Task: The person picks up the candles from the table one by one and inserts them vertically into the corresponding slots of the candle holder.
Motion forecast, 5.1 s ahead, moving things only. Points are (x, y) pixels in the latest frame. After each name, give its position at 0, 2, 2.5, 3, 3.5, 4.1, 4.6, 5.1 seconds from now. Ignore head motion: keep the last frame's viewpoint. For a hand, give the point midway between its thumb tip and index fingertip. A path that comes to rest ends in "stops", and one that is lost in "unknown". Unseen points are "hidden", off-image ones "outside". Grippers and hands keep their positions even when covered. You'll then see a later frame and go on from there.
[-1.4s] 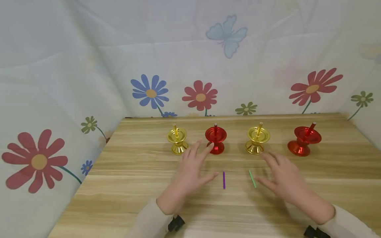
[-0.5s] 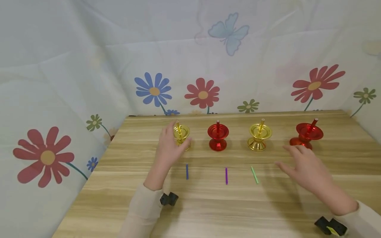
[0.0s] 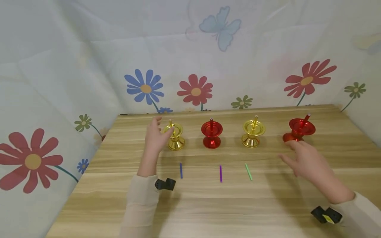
pink candle: hidden hidden hidden hidden (289, 159) (278, 156) (266, 152) (252, 145)
left hand: (164, 122) (163, 132) stops

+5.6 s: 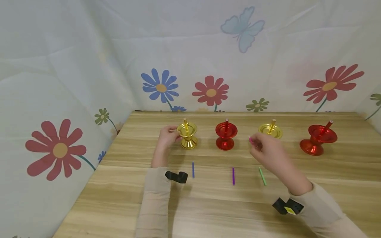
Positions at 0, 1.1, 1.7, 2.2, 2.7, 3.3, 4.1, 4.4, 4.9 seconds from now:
pink candle: (252, 142) (221, 129) (205, 122) (194, 118) (187, 112) (185, 113) stops
right hand: (246, 144) (215, 132) (200, 125) (188, 118) (183, 112) (180, 112) (180, 115) stops

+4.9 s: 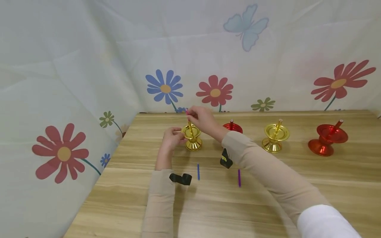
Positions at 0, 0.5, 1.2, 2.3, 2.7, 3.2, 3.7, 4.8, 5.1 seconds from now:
green candle: (272, 181) (272, 181) (272, 181) (272, 181) (272, 181) (272, 181) (272, 181) (270, 173) (268, 174)
left hand: (179, 130) (176, 126) (190, 124) (209, 124) (213, 124) (216, 126) (216, 129) stops
right hand: (184, 117) (195, 115) (215, 119) (246, 140) (253, 149) (259, 162) (262, 170) (265, 175) (266, 176)

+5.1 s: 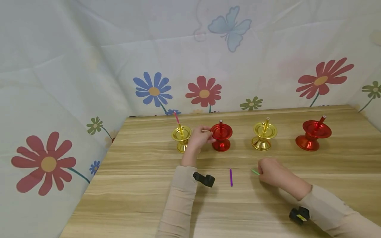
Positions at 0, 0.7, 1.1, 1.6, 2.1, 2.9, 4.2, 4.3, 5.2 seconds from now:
green candle: (257, 173) (256, 172) (255, 170) (254, 164) (249, 156) (242, 145) (232, 122) (230, 120) (224, 114)
right hand: (257, 174) (255, 175) (254, 173) (251, 168) (246, 158) (239, 147) (227, 124) (226, 123) (220, 114)

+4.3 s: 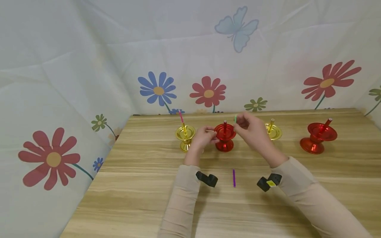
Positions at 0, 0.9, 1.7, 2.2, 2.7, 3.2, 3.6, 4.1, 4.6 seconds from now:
green candle: (235, 120) (229, 114) (226, 115) stops
right hand: (230, 123) (225, 114) (222, 114) stops

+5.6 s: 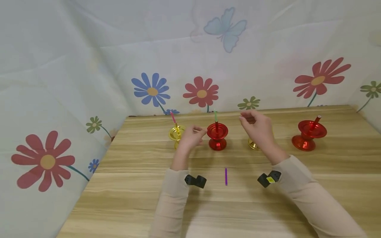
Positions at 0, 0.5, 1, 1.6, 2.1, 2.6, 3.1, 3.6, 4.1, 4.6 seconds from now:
purple candle: (226, 177) (226, 177) (226, 177) (226, 177) (226, 176) (226, 175) (230, 174) (229, 172) (226, 167) (225, 159)
left hand: (201, 130) (213, 137) (218, 151) (222, 168) (223, 175) (221, 174) (221, 175) (222, 174) (221, 170) (222, 160)
right hand: (236, 116) (263, 116) (271, 122) (265, 129) stops

